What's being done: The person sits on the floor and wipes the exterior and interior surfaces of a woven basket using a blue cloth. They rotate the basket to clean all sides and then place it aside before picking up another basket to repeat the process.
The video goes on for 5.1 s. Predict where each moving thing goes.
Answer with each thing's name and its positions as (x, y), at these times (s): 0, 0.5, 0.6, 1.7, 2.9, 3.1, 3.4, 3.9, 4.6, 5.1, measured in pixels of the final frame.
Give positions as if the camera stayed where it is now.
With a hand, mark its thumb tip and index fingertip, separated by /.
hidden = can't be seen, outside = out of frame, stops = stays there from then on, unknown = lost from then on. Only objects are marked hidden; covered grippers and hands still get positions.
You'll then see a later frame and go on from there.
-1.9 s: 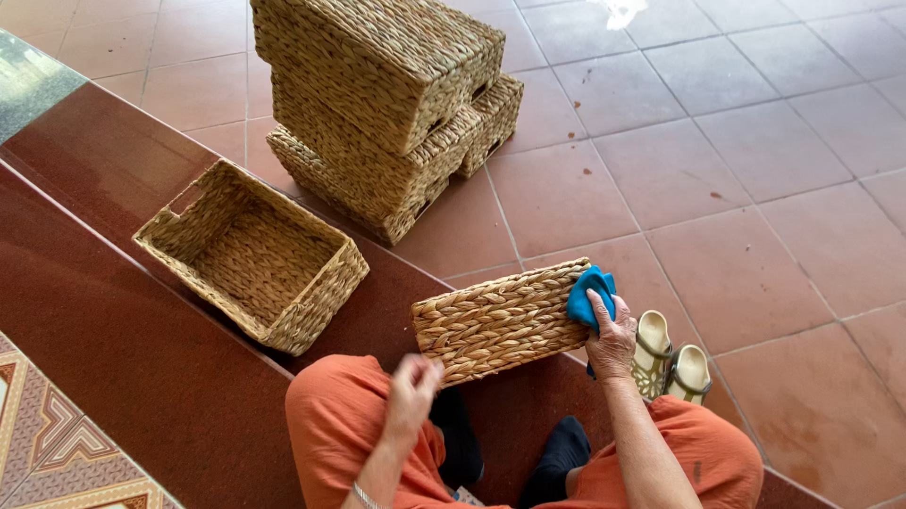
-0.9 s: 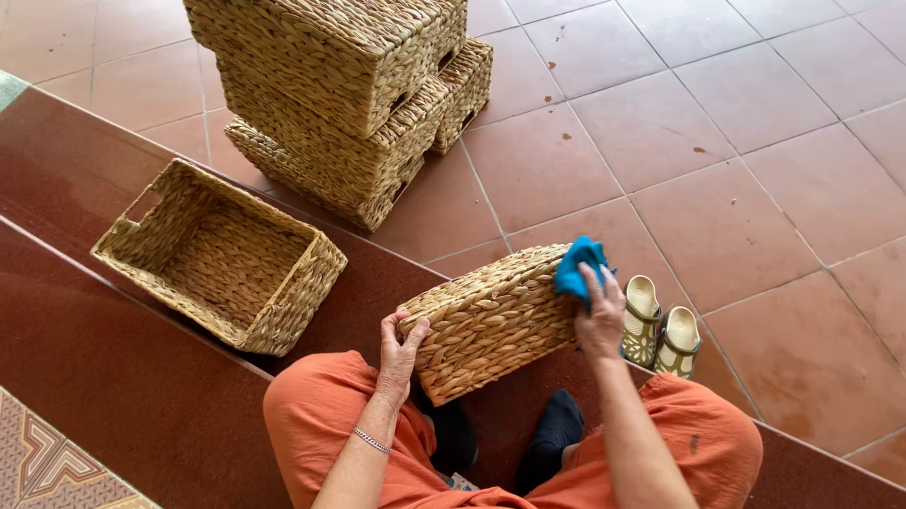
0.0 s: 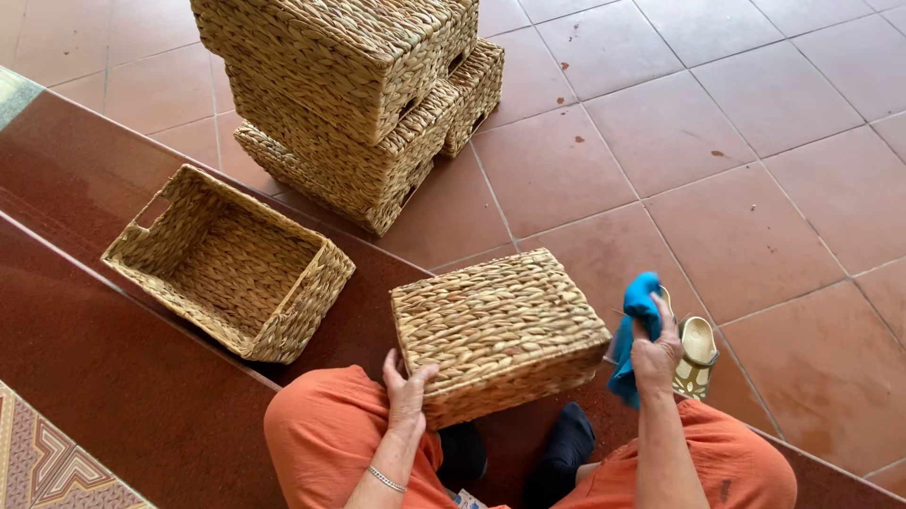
woven rectangular basket: (498, 336) (514, 332) (510, 330) (508, 325) (503, 333) (504, 330) (529, 334) (502, 329) (510, 323) (528, 340)
blue cloth: (636, 328) (486, 361) (520, 327) (619, 322) (615, 323) (614, 322) (589, 307) (569, 271) (636, 335) (503, 321)
left hand: (434, 361)/(402, 342) (421, 360)/(437, 352) (425, 359)/(428, 348) (537, 326)/(537, 321) (559, 327)/(561, 324) (562, 328)/(565, 322) (433, 304)/(423, 300) (417, 314)/(436, 322) (417, 305)/(423, 290) (435, 323)/(433, 290)
right hand: (625, 318)/(642, 297) (483, 377)/(458, 354) (529, 347)/(510, 317) (616, 321)/(636, 305) (611, 330)/(632, 315) (611, 330)/(631, 313) (581, 325)/(579, 294) (572, 286)/(560, 258) (640, 308)/(636, 304) (533, 353)/(520, 316)

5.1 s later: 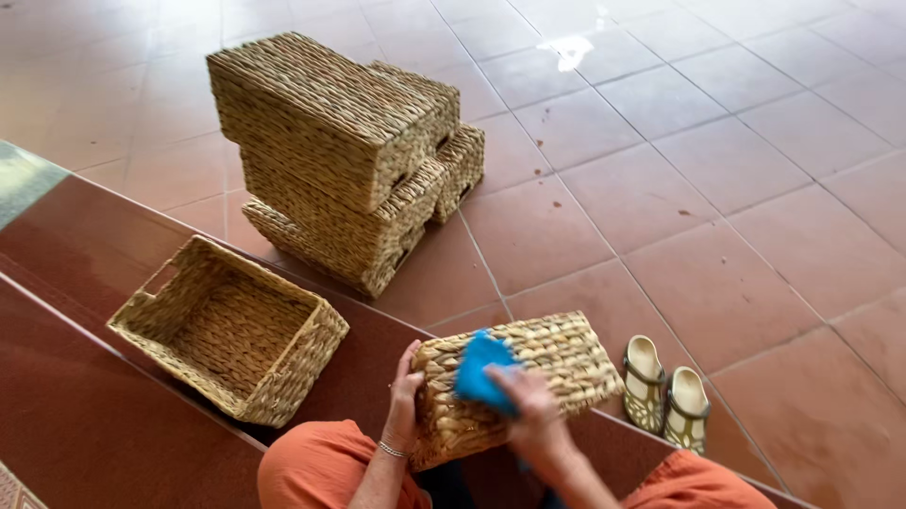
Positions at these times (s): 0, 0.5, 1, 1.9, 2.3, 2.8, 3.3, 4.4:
woven rectangular basket: (512, 389) (500, 384) (500, 380) (500, 371) (509, 378) (509, 382) (509, 388) (506, 362)
blue cloth: (486, 370) (593, 334) (503, 343) (595, 338) (420, 395) (515, 345) (615, 351) (487, 399)
left hand: (421, 374)/(420, 341) (421, 360)/(423, 350) (406, 351)/(413, 355) (410, 348)/(417, 352) (409, 338)/(420, 344) (410, 337)/(420, 345) (418, 353)/(420, 357) (428, 365)/(421, 351)
right hand: (517, 401)/(501, 365) (594, 352)/(593, 319) (528, 371)/(508, 344) (586, 352)/(596, 324) (457, 400)/(462, 379) (532, 393)/(518, 353) (605, 364)/(617, 337) (518, 428)/(498, 395)

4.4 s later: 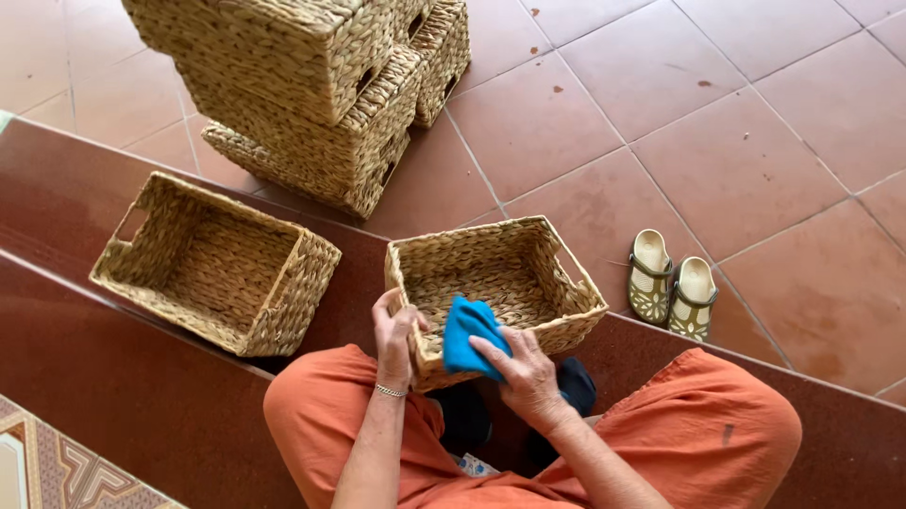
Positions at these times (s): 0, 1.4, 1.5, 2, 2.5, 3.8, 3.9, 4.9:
woven rectangular basket: (493, 297) (470, 291) (470, 294) (473, 296) (477, 296) (482, 328) (479, 318) (422, 305)
blue cloth: (473, 338) (568, 323) (567, 326) (572, 326) (574, 327) (593, 279) (604, 272) (483, 268)
left hand: (409, 308)/(401, 294) (441, 323)/(434, 313) (468, 346)/(466, 343) (471, 360)/(477, 357) (483, 349)/(480, 340) (434, 326)/(425, 339) (438, 328)/(429, 337) (409, 299)/(402, 308)
right hand: (508, 363)/(483, 333) (557, 335)/(584, 309) (558, 336)/(585, 310) (561, 338)/(589, 314) (564, 340)/(591, 313) (591, 282)/(596, 250) (600, 276)/(611, 249) (490, 283)/(488, 247)

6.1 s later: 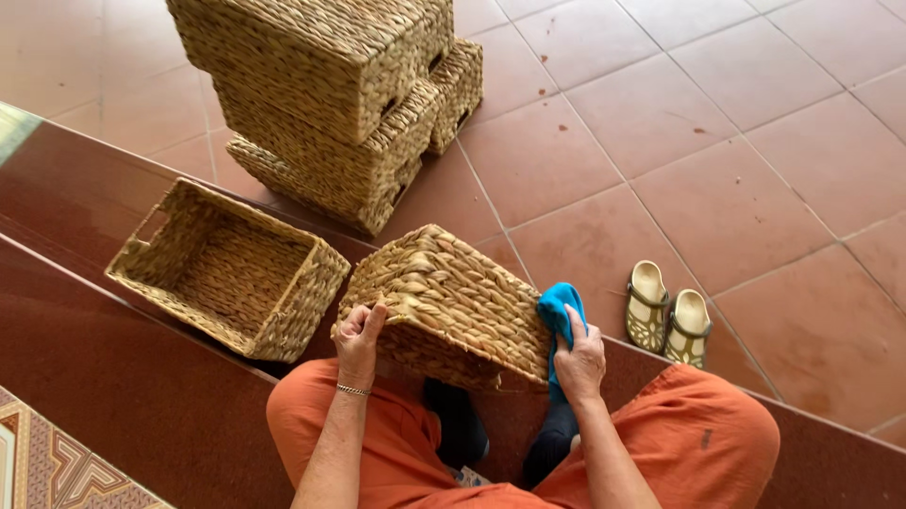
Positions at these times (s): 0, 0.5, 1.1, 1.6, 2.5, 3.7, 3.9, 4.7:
woven rectangular basket: (447, 311) (480, 307) (496, 300) (503, 314) (488, 311) (486, 289) (468, 310) (484, 312)
blue cloth: (561, 320) (581, 318) (559, 285) (560, 294) (471, 292) (428, 364) (516, 249) (597, 268)
left hand: (381, 303)/(375, 328) (457, 267)/(440, 292) (447, 268)/(435, 262) (479, 312)/(485, 310) (420, 284)/(435, 296) (411, 276)/(430, 286) (413, 281)/(429, 296) (410, 284)/(428, 295)
right hand: (561, 330)/(571, 302) (582, 307)/(595, 288) (569, 310)/(567, 277) (566, 317)/(559, 280) (506, 316)/(480, 292) (465, 377)/(428, 364) (540, 277)/(515, 254) (590, 268)/(595, 237)

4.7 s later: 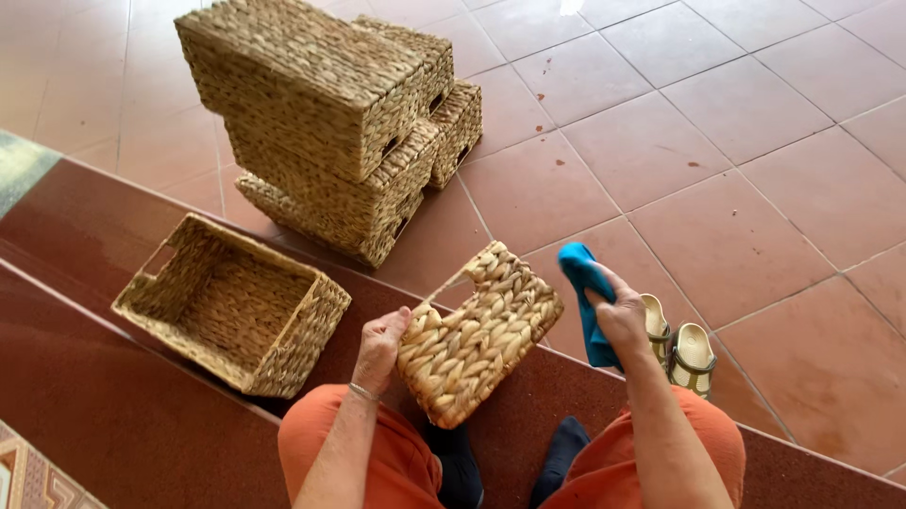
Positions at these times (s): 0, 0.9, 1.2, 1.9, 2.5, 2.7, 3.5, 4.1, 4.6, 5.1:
woven rectangular basket: (478, 335) (450, 333) (446, 339) (452, 359) (456, 350) (460, 320) stops
blue cloth: (586, 290) (512, 308) (537, 316) (503, 315) (572, 342) (588, 341) (443, 374) (562, 365) (566, 381) (559, 367)
left hand: (406, 310)/(425, 320) (441, 282)/(424, 285) (412, 295)/(405, 302) (382, 311)/(376, 331) (422, 305)/(405, 311) (460, 338)/(431, 337) (431, 347)/(410, 313) (427, 354)/(419, 318) (402, 358)/(403, 333) (421, 353)/(419, 345)
right hand: (580, 290)/(583, 261) (522, 332)/(521, 306) (534, 325)/(540, 300) (516, 345)/(505, 311) (570, 340)/(579, 322) (588, 338)/(594, 326) (461, 404)/(461, 366) (566, 364)/(572, 346) (567, 356)/(569, 354) (546, 355)/(562, 345)

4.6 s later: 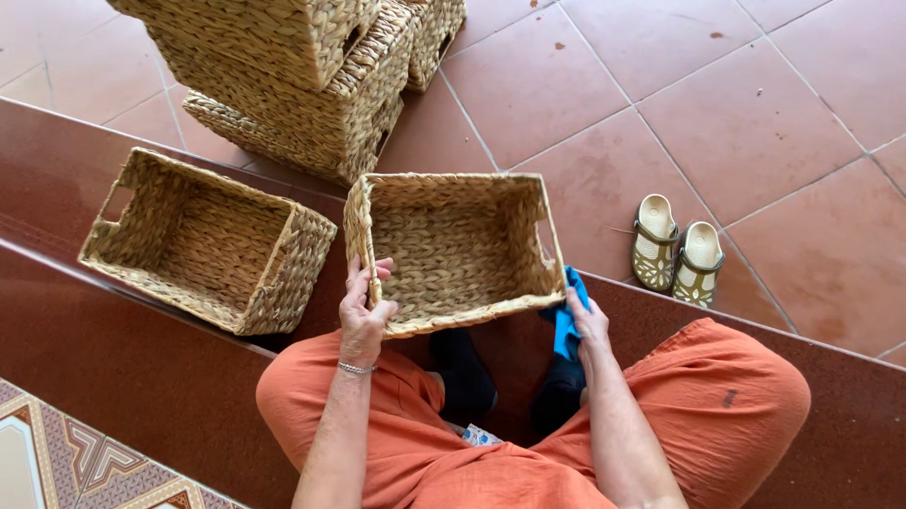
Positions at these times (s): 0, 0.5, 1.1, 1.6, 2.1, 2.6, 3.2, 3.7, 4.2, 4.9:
woven rectangular basket: (453, 252) (454, 253) (455, 254) (454, 258) (456, 260) (452, 259) (454, 262) (456, 262) (461, 264) (492, 268)
blue cloth: (568, 314) (560, 302) (564, 304) (563, 305) (564, 307) (560, 304) (562, 306) (563, 305) (570, 308) (634, 282)
left hand: (388, 305)/(386, 278) (411, 295)/(408, 287) (464, 322)/(466, 316) (469, 318)/(471, 318) (474, 323)/(470, 322) (492, 319)/(492, 303) (515, 311)/(512, 306) (514, 311)/(513, 311) (392, 275)/(352, 254) (406, 301)/(395, 273)
right hand: (569, 289)/(571, 286) (547, 290)/(564, 278) (550, 293)/(566, 280) (549, 293)/(565, 279) (550, 294)/(566, 280) (547, 292)/(565, 279) (548, 293)/(566, 279) (551, 293)/(566, 280) (557, 295)/(568, 282) (625, 280)/(657, 259)

